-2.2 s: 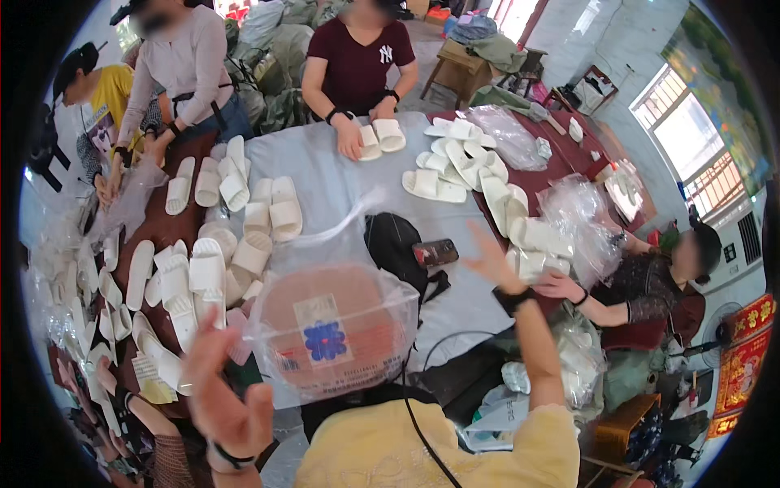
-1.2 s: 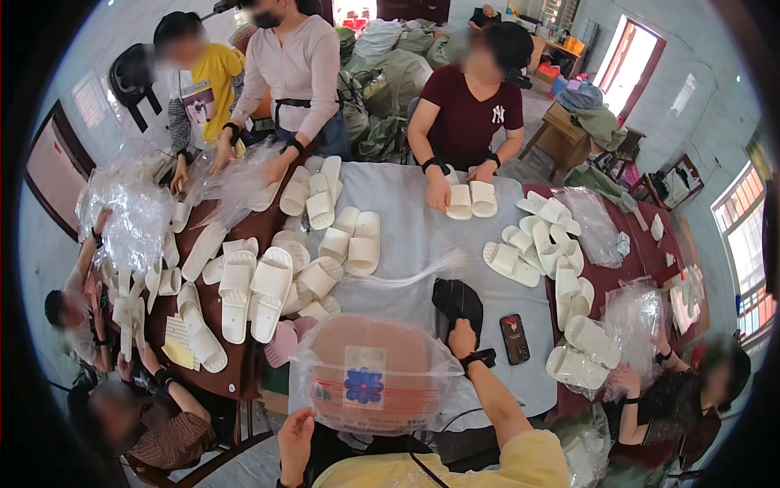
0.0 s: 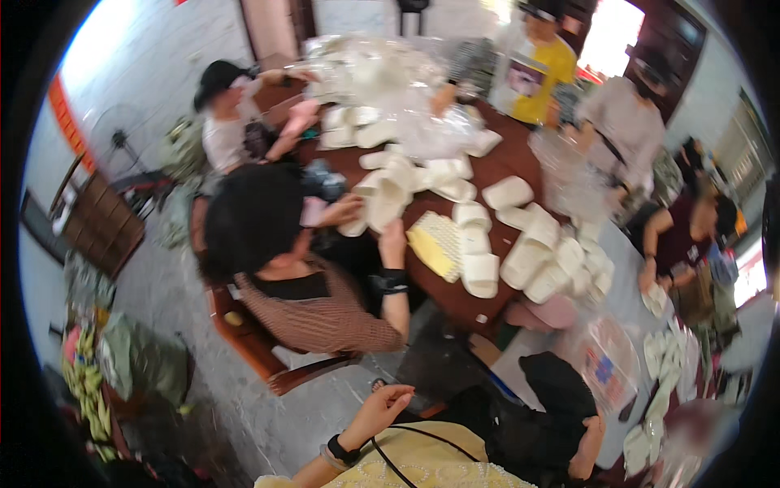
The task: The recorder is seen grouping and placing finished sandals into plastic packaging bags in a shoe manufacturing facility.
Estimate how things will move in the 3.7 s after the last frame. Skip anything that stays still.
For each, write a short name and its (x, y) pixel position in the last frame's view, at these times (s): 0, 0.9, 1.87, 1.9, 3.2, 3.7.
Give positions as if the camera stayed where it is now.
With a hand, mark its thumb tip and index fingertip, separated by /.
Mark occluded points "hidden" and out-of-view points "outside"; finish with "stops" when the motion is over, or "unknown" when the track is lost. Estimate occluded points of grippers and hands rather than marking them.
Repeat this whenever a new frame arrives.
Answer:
black waist bag with straps: (558, 396) (189, 383) (133, 273) (134, 268) (142, 152) (152, 160)
left hand: (409, 397)/(412, 390) (251, 424)/(249, 420) (155, 337)/(162, 338) (155, 333)/(162, 335) (137, 199)/(138, 206) (146, 183)/(140, 187)
right hand: (594, 423)/(595, 408) (244, 351)/(230, 356) (189, 273)/(188, 272) (189, 268)/(186, 267) (166, 162)/(166, 164) (161, 185)/(162, 187)

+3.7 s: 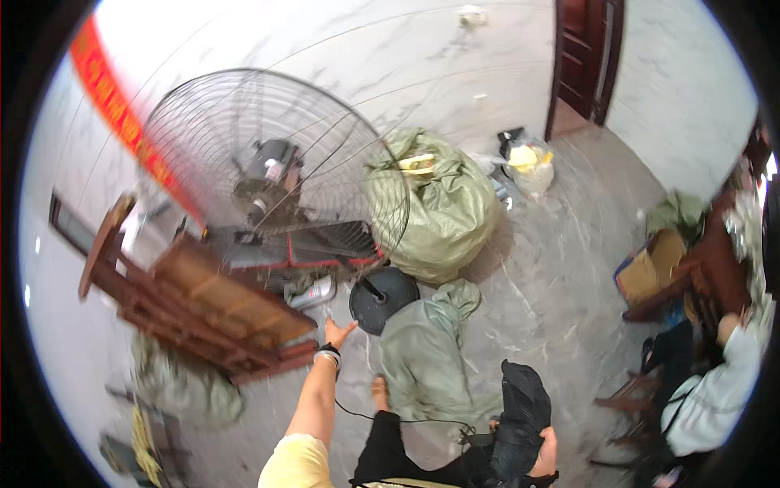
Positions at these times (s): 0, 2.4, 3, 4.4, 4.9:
black waist bag with straps: (522, 417) (434, 430) outside hidden hidden
left hand: (357, 323)/(329, 315) (372, 270)/(370, 263) (426, 427)/(426, 417) unknown
right hand: (531, 459)/(519, 451) (430, 449)/(426, 444) outside unknown

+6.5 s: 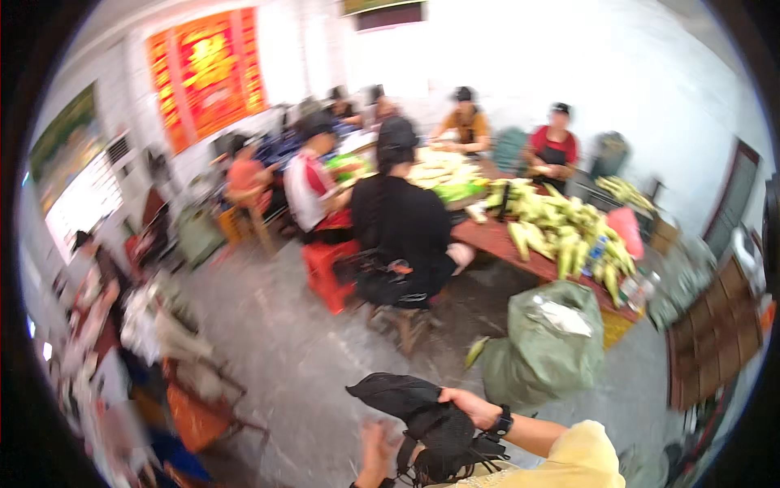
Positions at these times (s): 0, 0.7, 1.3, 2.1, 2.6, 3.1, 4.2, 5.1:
black waist bag with straps: (414, 412) (555, 450) outside (455, 434) (258, 413) (138, 371) (60, 339) (85, 324)
left hand: (378, 426)/(370, 414) (656, 444)/(684, 405) (650, 473)/(667, 456) outside/(475, 473) (229, 442)/(234, 434) (135, 400)/(149, 406) (108, 417)/(112, 417) (112, 365)/(118, 361)
right hand: (440, 400)/(428, 400) (563, 462)/(554, 454) outside (484, 432)/(457, 440) (275, 405)/(262, 411) (137, 356)/(138, 370) (54, 321)/(56, 328) (67, 325)/(75, 321)

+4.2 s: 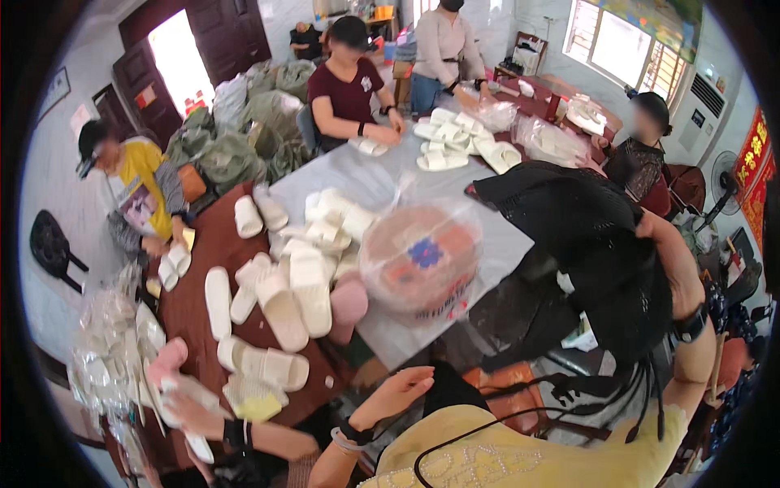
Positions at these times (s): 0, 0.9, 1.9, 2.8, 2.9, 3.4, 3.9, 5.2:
black waist bag with straps: (585, 244) hidden hidden hidden hidden hidden (523, 410) (407, 242)
left hand: (429, 379)/(433, 367) (546, 394)/(555, 392) (513, 417)/(516, 420) (516, 397)/(521, 398) (515, 400)/(517, 400) (520, 412)/(525, 410) (495, 320)/(517, 360) (399, 272)/(373, 243)

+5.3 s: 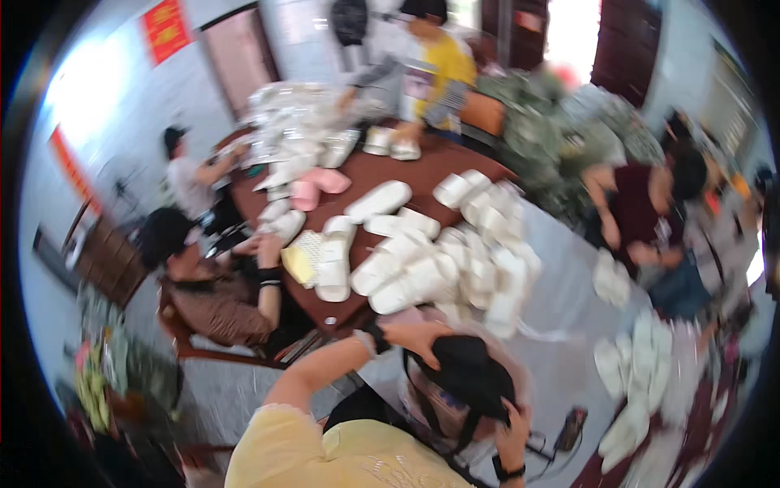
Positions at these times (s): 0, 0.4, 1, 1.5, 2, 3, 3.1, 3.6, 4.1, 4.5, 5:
black waist bag with straps: (473, 372) (475, 375) (471, 365) (465, 372) (466, 364) (498, 415) (536, 430) (600, 401) (567, 391) stops
white slide sandal: (414, 287) (414, 287) (414, 287) (414, 287) (414, 287) (414, 287) (414, 287) (414, 287) (414, 287) (414, 287) (446, 267)
left hand: (433, 368)/(462, 340) (447, 370)/(467, 332) (181, 340)/(190, 308) (392, 331)/(397, 322) (429, 387)/(435, 340) (457, 402)/(485, 364) (502, 414)/(520, 373) (467, 430)/(476, 417) (434, 416)/(439, 402) (347, 319)/(342, 308) (422, 295)/(413, 278)
right hand: (501, 423)/(505, 402) (507, 428)/(528, 396) (585, 353)/(581, 337) (463, 432)/(511, 385) (489, 420)/(487, 399) (507, 466)/(527, 446) (558, 470)/(561, 463) (605, 410)/(603, 411) (524, 415)/(557, 412) (554, 460)/(562, 454) (470, 429)/(470, 413)

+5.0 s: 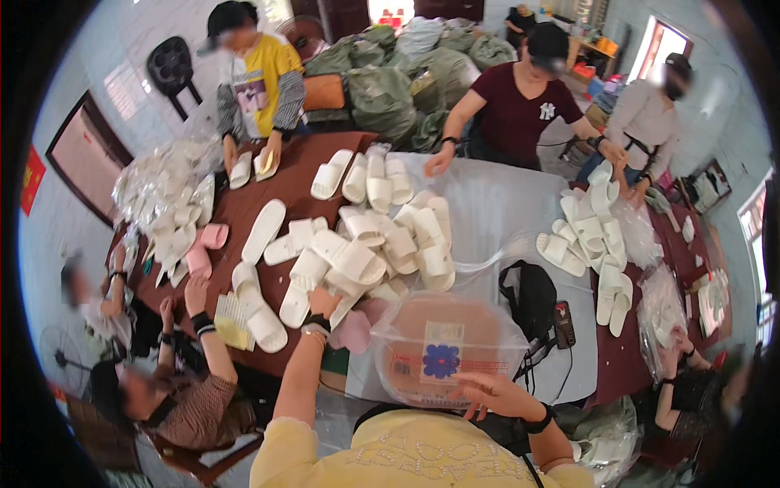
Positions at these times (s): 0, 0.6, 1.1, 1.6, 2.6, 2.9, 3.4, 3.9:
black waist bag with straps: (531, 300) (531, 300) (531, 300) (531, 300) (531, 300) (531, 300) (529, 290) (515, 295)
white slide sandal: (347, 260) (340, 258) (355, 249) (459, 322) (460, 349) stops
white slide sandal: hidden hidden hidden (408, 308) (422, 313) (421, 309) (409, 339) (415, 345)
left hand: (343, 297)/(325, 287) (330, 276)/(306, 258) (349, 260)/(340, 250) (436, 343)/(439, 326) (413, 339)/(413, 291) (419, 337)/(408, 287) (425, 368)/(378, 342) (428, 375)/(383, 348)
right hand: (468, 392)/(457, 378) (629, 263)/(620, 256) (567, 318)/(556, 305) (446, 348)/(467, 304) (492, 466)/(494, 468) (465, 480)/(469, 481) (506, 313)/(543, 302) (529, 296)/(531, 288)

